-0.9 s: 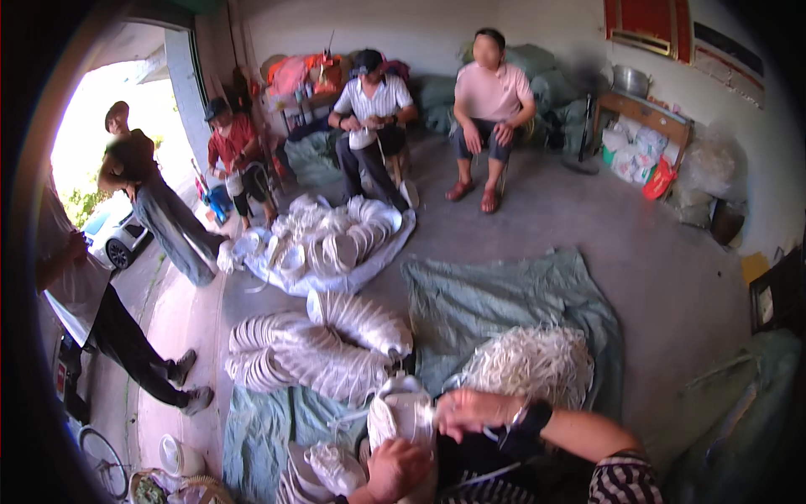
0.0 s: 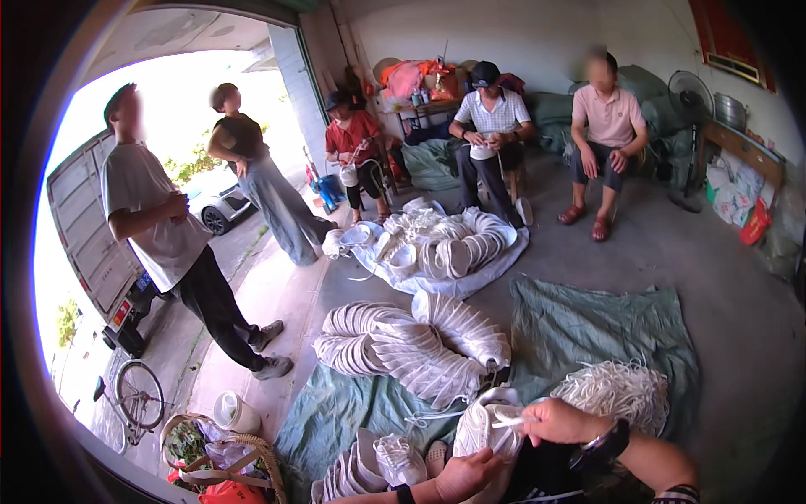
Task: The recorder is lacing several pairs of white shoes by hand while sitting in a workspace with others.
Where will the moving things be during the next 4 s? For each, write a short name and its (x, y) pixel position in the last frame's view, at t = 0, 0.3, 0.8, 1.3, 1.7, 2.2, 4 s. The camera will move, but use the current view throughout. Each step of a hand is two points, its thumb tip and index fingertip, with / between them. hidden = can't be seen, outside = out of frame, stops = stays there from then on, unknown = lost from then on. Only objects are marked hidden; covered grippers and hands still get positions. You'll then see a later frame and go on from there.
white sneaker: (489, 438) (486, 423) (485, 423) (471, 422) (472, 423) (469, 420) (476, 433)
white shoelace: (509, 425) (499, 435) (498, 436) (489, 435) (494, 435) (498, 440) (462, 436)
left hand: (492, 470)/(501, 460) (491, 466)/(496, 456) (495, 457)/(496, 449) (483, 467)/(484, 456) (487, 464)/(483, 460) (499, 464)/(494, 457) (499, 477)/(499, 459)
right hand: (518, 430)/(525, 435) (508, 451)/(507, 448) (514, 447)/(513, 455) (498, 459)/(493, 452) (503, 466)/(504, 462) (508, 449)/(507, 441) (423, 396)/(432, 418)

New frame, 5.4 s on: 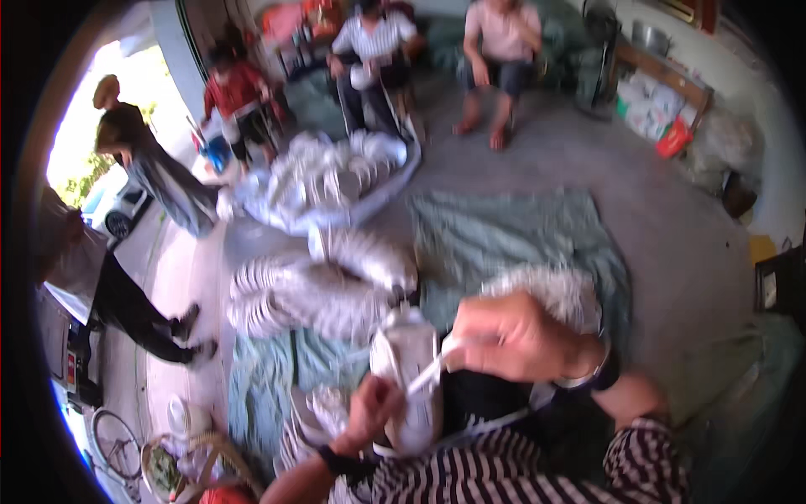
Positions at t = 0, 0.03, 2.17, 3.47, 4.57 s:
white sneaker: (407, 382) (407, 379) (403, 405) (410, 393) (351, 372)
white shoelace: (426, 373) (428, 375) (407, 418) (416, 404) (417, 402)
left hand: (398, 406)/(393, 406) (392, 395)/(388, 394) (142, 433)/(148, 427) (391, 410)/(391, 420) (385, 393)/(387, 380)
right hand: (461, 385)/(468, 382) (464, 376)/(472, 370) (631, 326)/(630, 330) (441, 396)/(447, 395) (423, 387)/(426, 379)

